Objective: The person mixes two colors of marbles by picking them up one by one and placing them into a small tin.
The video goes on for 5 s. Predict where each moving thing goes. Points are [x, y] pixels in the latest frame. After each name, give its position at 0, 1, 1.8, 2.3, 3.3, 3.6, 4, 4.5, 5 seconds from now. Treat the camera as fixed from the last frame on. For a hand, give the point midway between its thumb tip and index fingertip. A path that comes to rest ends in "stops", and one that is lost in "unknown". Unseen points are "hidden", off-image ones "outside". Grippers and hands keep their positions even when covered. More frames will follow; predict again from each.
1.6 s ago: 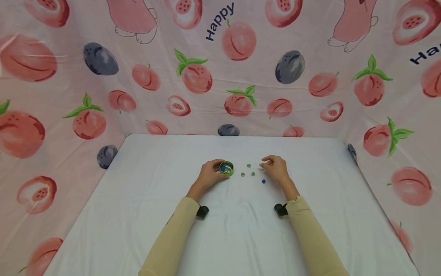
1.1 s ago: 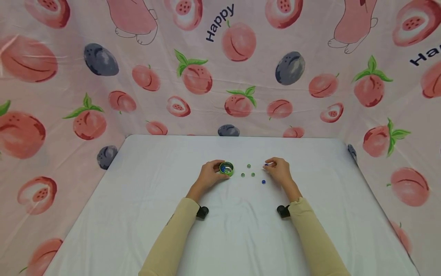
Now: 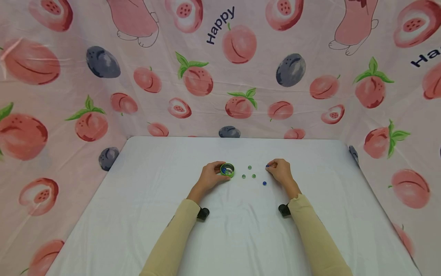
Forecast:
blue glass marble: [267, 167] [258, 165] [246, 164] [239, 165] [232, 168] [232, 168] hidden hidden hidden
right hand: [260, 167] [250, 164] [238, 165] [232, 166] [224, 169] [225, 169] [227, 168] [237, 168] [246, 171]

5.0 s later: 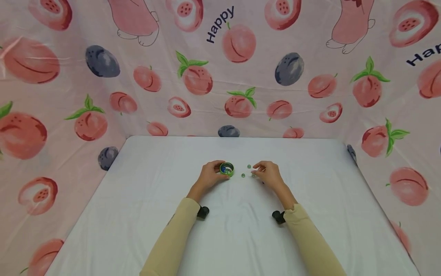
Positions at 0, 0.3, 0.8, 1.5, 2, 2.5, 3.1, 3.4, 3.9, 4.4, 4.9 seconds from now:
blue glass marble: [263, 182] [263, 182] [263, 182] [263, 182] [260, 180] [252, 172] [246, 169] [242, 169] [235, 168] [233, 167] [232, 166]
right hand: [245, 170] [249, 173] [253, 178] [255, 183] [253, 179] [245, 172] [239, 170] [234, 169] [228, 168] stops

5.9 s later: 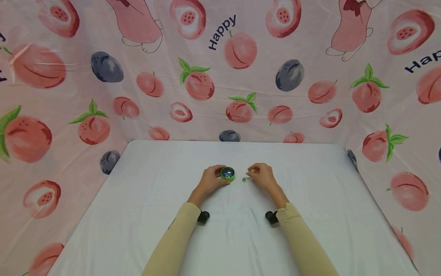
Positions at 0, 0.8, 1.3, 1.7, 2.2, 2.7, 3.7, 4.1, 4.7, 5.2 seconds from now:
green glass marble: [254, 180] [254, 180] [254, 180] [253, 178] [249, 173] [242, 172] [231, 172] hidden hidden hidden
right hand: [241, 172] [246, 177] [246, 179] [246, 178] [242, 174] [234, 172] [224, 174] [224, 174] [234, 170] [242, 169]

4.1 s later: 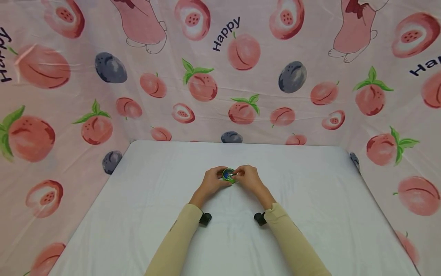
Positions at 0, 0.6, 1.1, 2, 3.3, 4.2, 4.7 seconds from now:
green glass marble: hidden hidden hidden [252, 174] [238, 172] [233, 174] hidden
right hand: [226, 175] [237, 171] [244, 171] [244, 173] [230, 173] [225, 175] [225, 174]

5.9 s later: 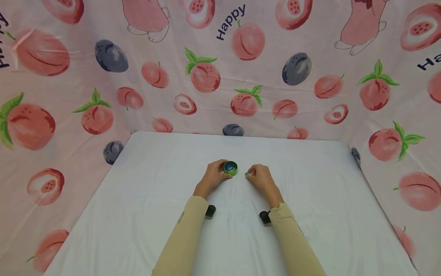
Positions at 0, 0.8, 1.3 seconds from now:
green glass marble: [247, 174] [244, 171] [239, 167]
right hand: [239, 174] [236, 171] [232, 167]

